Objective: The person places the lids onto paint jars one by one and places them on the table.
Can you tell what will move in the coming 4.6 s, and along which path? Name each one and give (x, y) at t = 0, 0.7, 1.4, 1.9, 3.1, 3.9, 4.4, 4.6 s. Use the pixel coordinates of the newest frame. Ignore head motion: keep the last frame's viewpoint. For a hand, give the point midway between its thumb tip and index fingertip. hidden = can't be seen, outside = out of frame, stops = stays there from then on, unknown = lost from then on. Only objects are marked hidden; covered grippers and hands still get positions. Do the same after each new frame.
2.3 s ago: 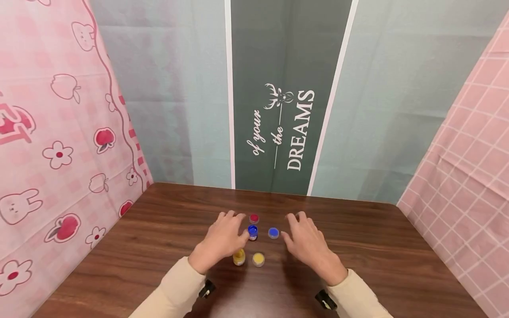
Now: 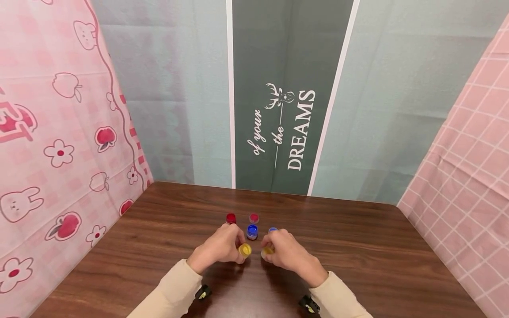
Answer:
yellow paint jar: (244, 252) (252, 252) stops
left hand: (247, 259) (258, 259) (261, 262) stops

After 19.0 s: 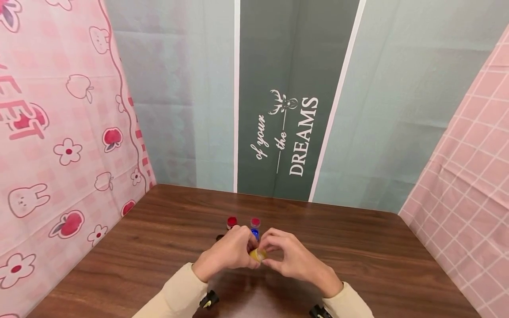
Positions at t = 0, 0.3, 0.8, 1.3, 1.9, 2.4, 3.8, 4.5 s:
yellow paint jar: (254, 255) (254, 256) (254, 256) (253, 256) (254, 256) (254, 256) (254, 256) (250, 245)
yellow paint jar lid: (259, 254) (260, 256) (259, 256) (259, 255) (260, 255) (259, 255) (259, 256) (254, 243)
left hand: (263, 265) (264, 265) (262, 266) (263, 266) (263, 265) (263, 266) (263, 267) (257, 252)
right hand: (265, 264) (265, 263) (265, 264) (264, 262) (265, 263) (264, 263) (263, 263) (266, 249)

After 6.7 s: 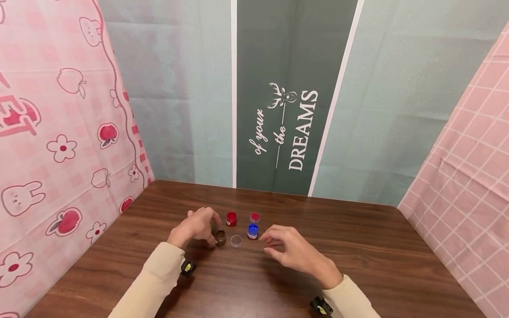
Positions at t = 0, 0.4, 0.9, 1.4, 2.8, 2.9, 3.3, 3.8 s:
brown paint jar: (220, 238) (220, 238) (221, 237) (221, 233) (252, 248) (252, 248) (255, 250) (256, 252)
clear brown-tinted jar lid: (235, 240) (235, 240) (235, 240) (236, 240) (263, 248) stops
left hand: (221, 238) (227, 240) (225, 244) (225, 237) (257, 255) (258, 256) (260, 261) (259, 263)
right hand: (267, 251) (263, 253) (254, 253) (235, 247) (266, 254) stops

